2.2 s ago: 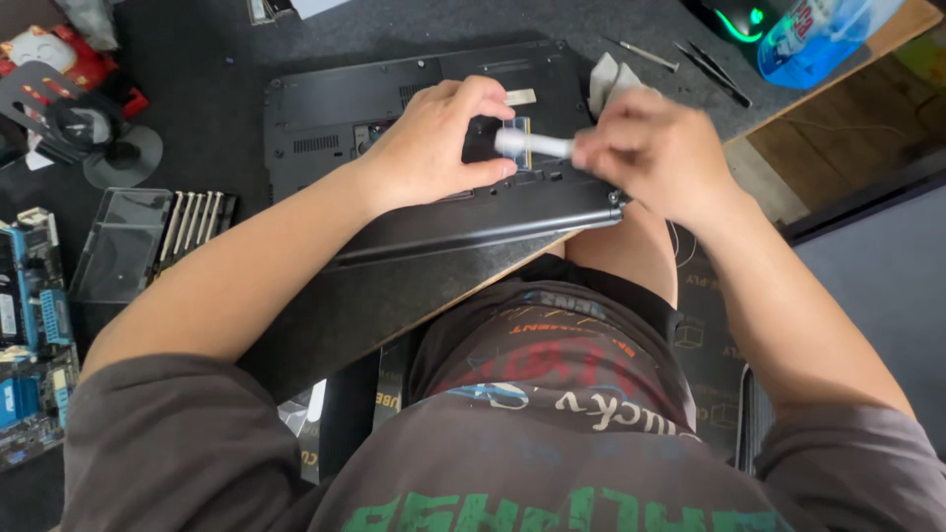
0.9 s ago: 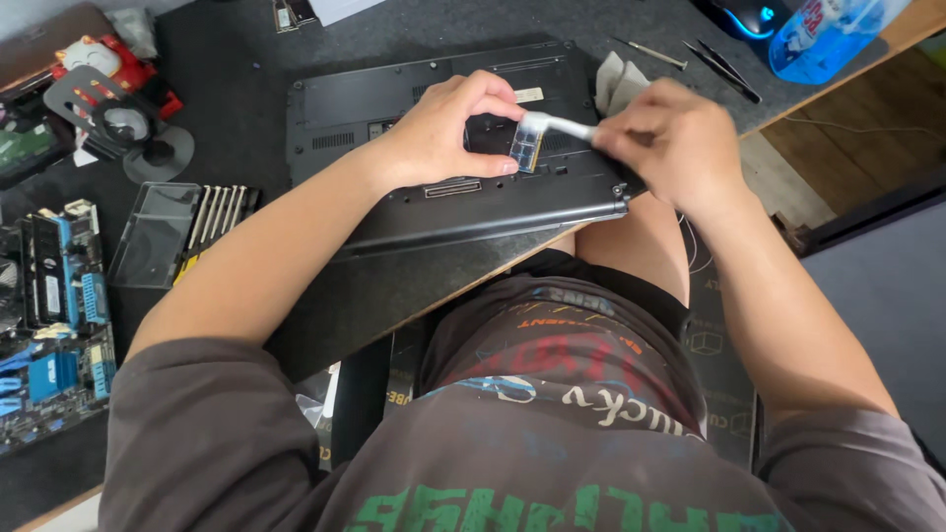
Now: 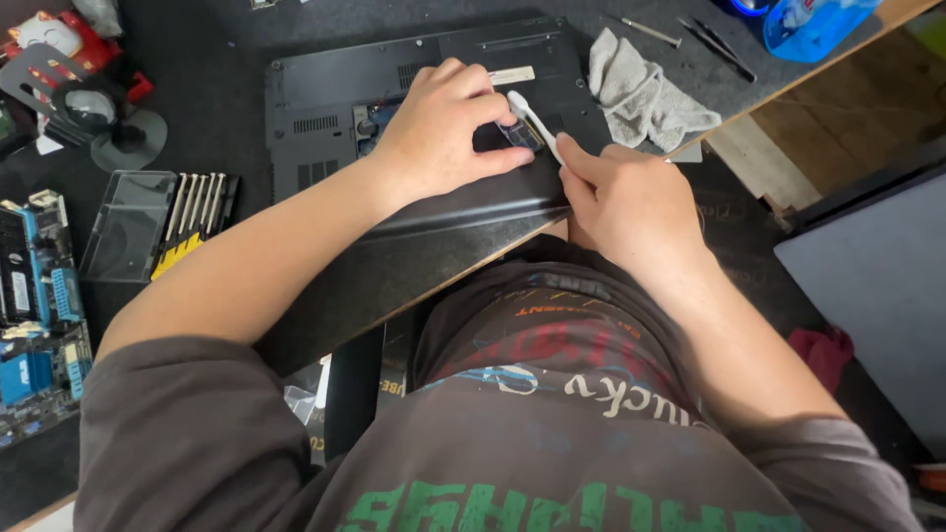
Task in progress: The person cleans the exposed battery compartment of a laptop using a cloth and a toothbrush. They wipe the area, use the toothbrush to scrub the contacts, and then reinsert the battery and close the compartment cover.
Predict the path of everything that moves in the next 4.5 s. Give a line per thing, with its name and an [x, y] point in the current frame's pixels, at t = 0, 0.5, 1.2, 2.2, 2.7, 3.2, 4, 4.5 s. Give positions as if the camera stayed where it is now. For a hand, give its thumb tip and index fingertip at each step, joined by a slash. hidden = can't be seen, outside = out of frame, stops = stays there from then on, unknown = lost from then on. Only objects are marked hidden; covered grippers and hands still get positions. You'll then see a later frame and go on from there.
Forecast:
white and pink toothbrush: [560, 154] [559, 147] [586, 189] [577, 182] [568, 169] [562, 161] [552, 162] [695, 221]
left hand: [526, 159]/[510, 123] [525, 156]/[511, 124] [525, 156]/[516, 126] [524, 155]/[515, 123] [523, 155]/[514, 125] [523, 155]/[509, 118] [522, 158]/[503, 111] [521, 121]/[483, 87]
right hand: [575, 177]/[563, 145] [574, 168]/[559, 135] [604, 209]/[582, 179] [595, 204]/[579, 182] [588, 194]/[575, 167] [582, 185]/[572, 159] [570, 180]/[558, 152] [722, 261]/[717, 222]

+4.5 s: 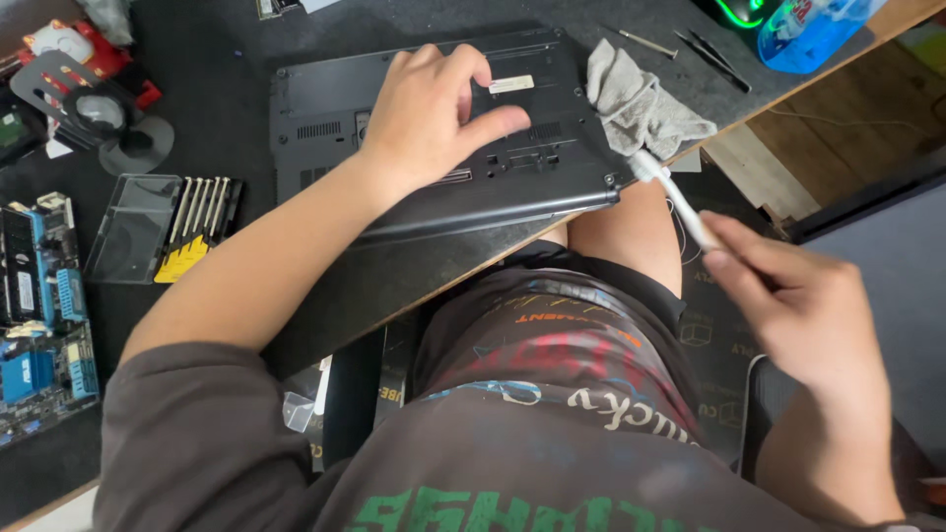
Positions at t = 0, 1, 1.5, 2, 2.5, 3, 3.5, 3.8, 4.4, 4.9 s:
white and pink toothbrush: [692, 223] [560, 201] [559, 179] [552, 168] [638, 193] [561, 137] [561, 146] [572, 178] [568, 165] [566, 174]
blue laptop RAM stick: [516, 135] [521, 137] [523, 149] [522, 147] [524, 115] [524, 115] [523, 112] stops
left hand: [520, 125]/[483, 91] [523, 173]/[498, 151] [524, 170]/[504, 149] [526, 170]/[505, 145] [525, 140]/[501, 114] [525, 139]/[513, 118] stops
right hand: [718, 262]/[714, 224] [578, 228]/[566, 196] [578, 201]/[573, 182] [572, 188]/[569, 176] [657, 226]/[642, 198] [572, 158]/[558, 130] [570, 170]/[557, 146] [584, 201]/[570, 176] [570, 188]/[577, 185] [571, 189]/[572, 184]

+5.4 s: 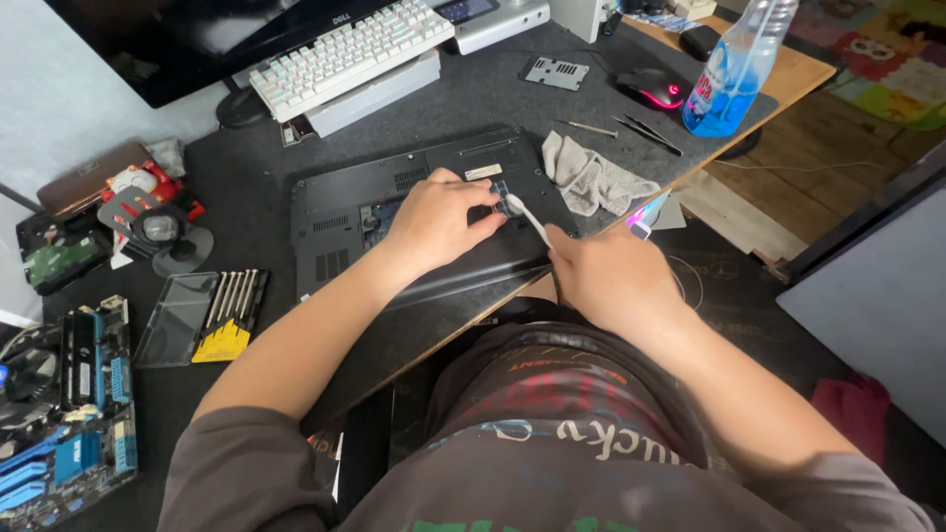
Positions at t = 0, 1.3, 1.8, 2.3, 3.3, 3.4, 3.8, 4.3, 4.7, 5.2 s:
white and pink toothbrush: [548, 241] [535, 228] [521, 216] [522, 223] [541, 225] [534, 219] [562, 248] [556, 250] [558, 262] [576, 265]
blue laptop RAM stick: [500, 197] [507, 206] [498, 201] [500, 202] [505, 202] [505, 198] [516, 209] stops
left hand: [497, 221]/[495, 204] [496, 220]/[495, 203] [501, 220]/[477, 159] [502, 222]/[480, 172] [499, 218]/[500, 213] [499, 218]/[497, 214] [500, 219]/[496, 219] [501, 219]/[495, 220] [503, 220]/[495, 222] [504, 215]/[505, 213]
right hand: [549, 252]/[558, 258] [541, 243]/[554, 252] [524, 236]/[544, 251] [537, 248]/[537, 243] [549, 239]/[537, 225] [542, 232]/[529, 217] [564, 262]/[572, 264] [562, 266]/[555, 250] [569, 282]/[560, 262] [602, 279]/[579, 258]

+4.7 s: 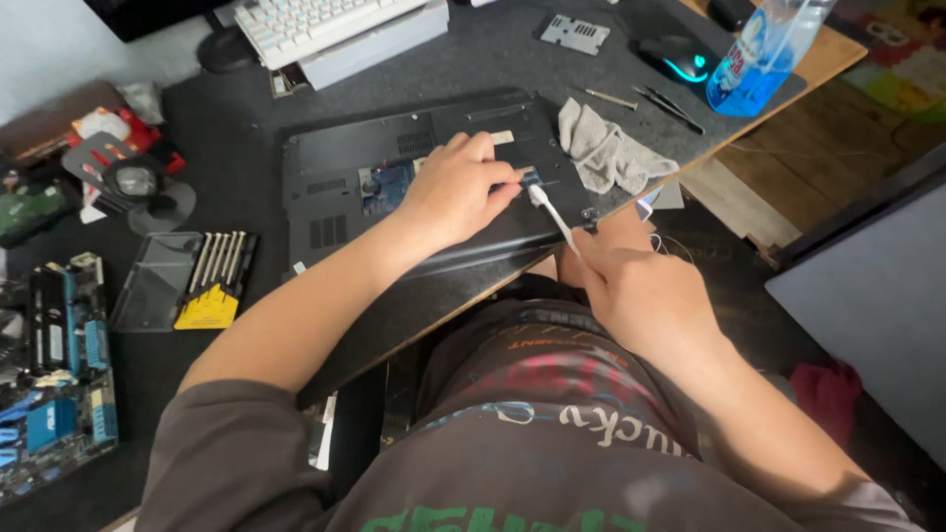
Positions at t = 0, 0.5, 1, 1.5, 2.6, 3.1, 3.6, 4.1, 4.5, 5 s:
white and pink toothbrush: [571, 239] [590, 244] [549, 213] [550, 215] [521, 199] [519, 201] [579, 252] [607, 272] [625, 238] [565, 200]
blue laptop RAM stick: [526, 177] [526, 178] [522, 175] [520, 176] [513, 175] [514, 174] [517, 181] [495, 166] [504, 175] [514, 179]
left hand: [513, 191]/[504, 192] [516, 185]/[516, 182] [499, 190]/[494, 180] [499, 191]/[495, 184] [487, 189]/[479, 180] [485, 192]/[479, 183] [500, 193]/[485, 180] [484, 158]/[462, 173] [506, 189]/[504, 170] [502, 192]/[507, 189]
right hand: [582, 261]/[573, 239] [617, 260]/[593, 236] [561, 226]/[549, 204] [564, 237]/[552, 218] [529, 220]/[528, 202] [525, 219]/[538, 226] [595, 274]/[579, 245] [625, 304]/[619, 272] [639, 273]/[635, 242] [585, 223]/[569, 203]

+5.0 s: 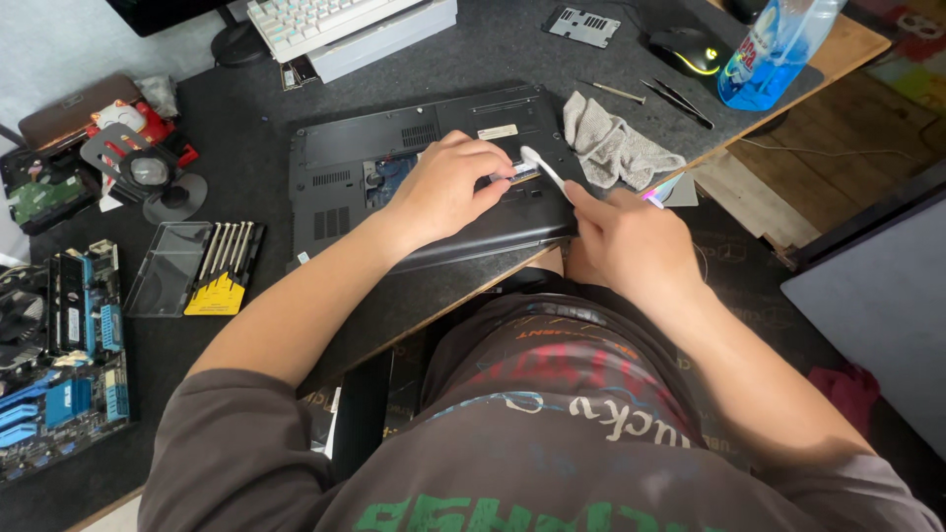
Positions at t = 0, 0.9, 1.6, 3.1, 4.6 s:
white and pink toothbrush: [566, 192] [566, 219] [559, 210] [662, 122] [658, 125]
blue laptop RAM stick: [516, 171] [521, 178] [512, 177] [507, 157] [511, 109]
grey cloth: [613, 145] [613, 145] [613, 145] [613, 145] [555, 90]
left hand: [503, 184]/[508, 181] [510, 185]/[506, 189] [494, 193]/[506, 152] [477, 148]/[481, 125] [520, 143]/[513, 154]
right hand: [585, 216]/[570, 196] [583, 248]/[576, 221] [571, 240]/[554, 207] [620, 136]/[633, 93] [537, 117]/[528, 117]

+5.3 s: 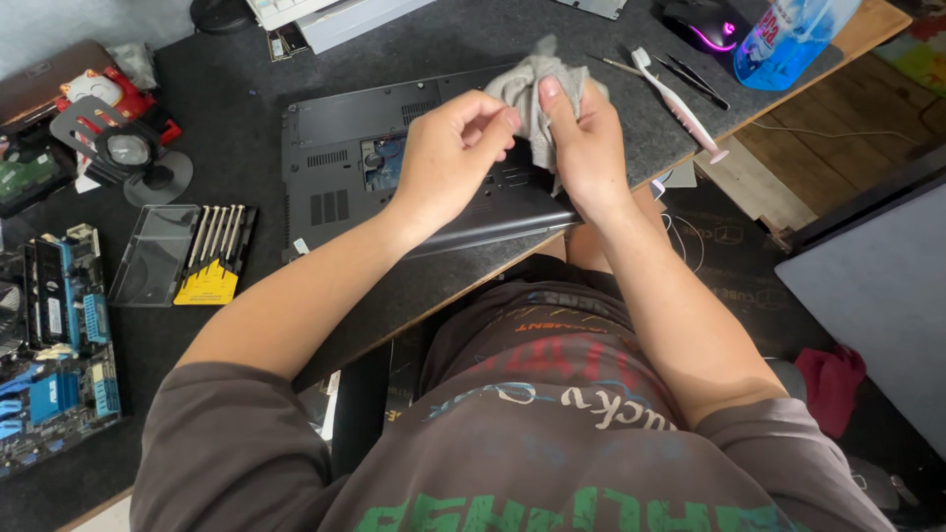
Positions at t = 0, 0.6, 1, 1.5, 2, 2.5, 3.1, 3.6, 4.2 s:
blue laptop RAM stick: hidden hidden hidden hidden hidden [503, 89] [476, 91] [458, 130] [437, 151]
grey cloth: [541, 98] [548, 118] [544, 100] [528, 92] [537, 122] [531, 122] [608, 113] stops
left hand: [514, 120]/[516, 133] [515, 117]/[509, 115] [502, 119]/[510, 119] [503, 119]/[503, 126] [506, 106]/[504, 114] [495, 80]/[485, 98] [446, 64]/[450, 70] [438, 102]/[437, 110] [379, 109]/[372, 118]
right hand: [547, 80]/[546, 119] [541, 86]/[532, 114] [522, 105]/[520, 102] [531, 95]/[537, 134] [510, 118]/[510, 115] [539, 95]/[543, 121] [567, 72]/[576, 52] [456, 130]/[453, 135] [449, 156]/[426, 139]

